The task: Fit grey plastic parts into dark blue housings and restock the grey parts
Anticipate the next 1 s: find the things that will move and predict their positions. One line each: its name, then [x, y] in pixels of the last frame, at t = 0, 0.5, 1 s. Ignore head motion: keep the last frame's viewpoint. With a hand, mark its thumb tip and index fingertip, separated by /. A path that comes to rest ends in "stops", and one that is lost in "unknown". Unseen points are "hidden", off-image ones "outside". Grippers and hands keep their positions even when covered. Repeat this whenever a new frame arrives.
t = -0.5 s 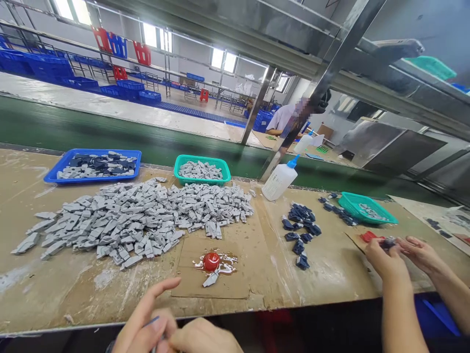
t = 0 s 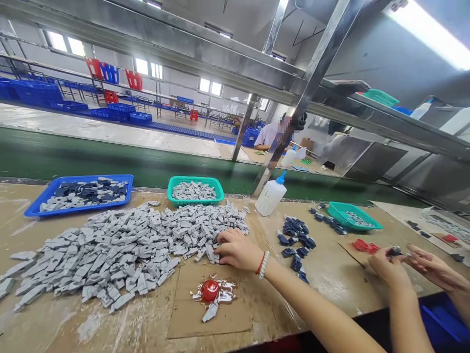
small grey plastic part: [218, 246] [235, 253] hidden
right hand: [219, 263]/[215, 255] [232, 260]/[234, 253] [254, 269]/[255, 262]

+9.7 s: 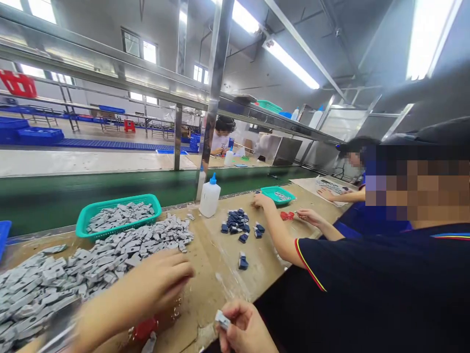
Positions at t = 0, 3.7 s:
left hand: [190, 282]/[191, 289] [199, 239]/[199, 237]
right hand: [232, 333]/[225, 317] [197, 268]/[195, 268]

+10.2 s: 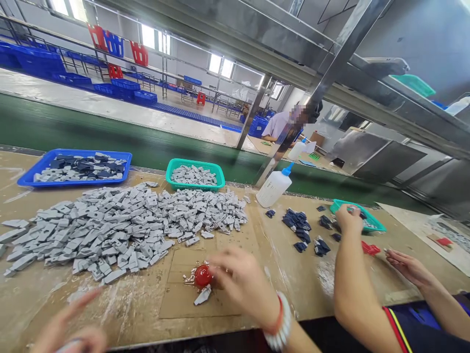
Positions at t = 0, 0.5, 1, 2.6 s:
small grey plastic part: hidden [208, 229] [270, 224] [302, 232]
right hand: [207, 268]/[200, 269] [207, 236]/[212, 235] [267, 226]/[265, 218] [297, 225]/[288, 225]

